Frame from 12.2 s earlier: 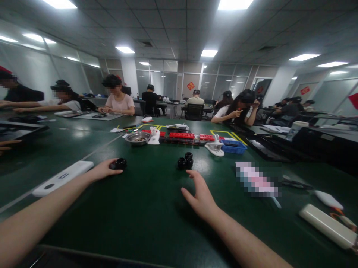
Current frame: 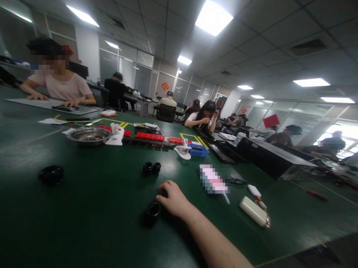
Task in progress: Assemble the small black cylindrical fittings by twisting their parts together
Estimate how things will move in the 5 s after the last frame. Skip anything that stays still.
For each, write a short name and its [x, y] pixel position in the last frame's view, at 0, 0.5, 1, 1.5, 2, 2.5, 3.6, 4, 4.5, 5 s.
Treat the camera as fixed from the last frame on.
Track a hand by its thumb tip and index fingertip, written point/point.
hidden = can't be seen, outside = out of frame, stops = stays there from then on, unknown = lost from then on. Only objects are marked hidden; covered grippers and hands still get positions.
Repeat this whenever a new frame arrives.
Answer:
black cylindrical fitting: [153, 213] [153, 213] [153, 213] [147, 209] [143, 204] stops
black threaded ring cap: [162, 194] [160, 195] [162, 192] [151, 205] [149, 202] stops
right hand: [157, 197]/[157, 190] [156, 199]/[157, 191] [158, 194]/[158, 187] [139, 213]/[147, 202] [141, 213]/[144, 188] [148, 206]/[147, 184] [145, 207]/[148, 184] [146, 207]/[148, 184] stops

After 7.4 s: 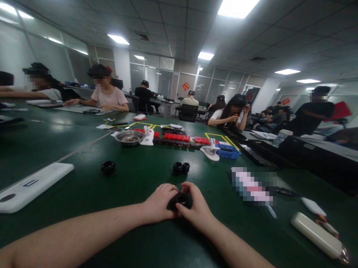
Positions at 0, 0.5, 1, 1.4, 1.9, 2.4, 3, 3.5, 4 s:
right hand: [182, 205]/[181, 186] [179, 205]/[180, 186] [213, 177]/[214, 162] [249, 161]/[240, 162] [244, 168]/[239, 172] [253, 173]/[247, 174] [255, 175]/[248, 174] [255, 178]/[259, 167] [259, 187]/[260, 173]

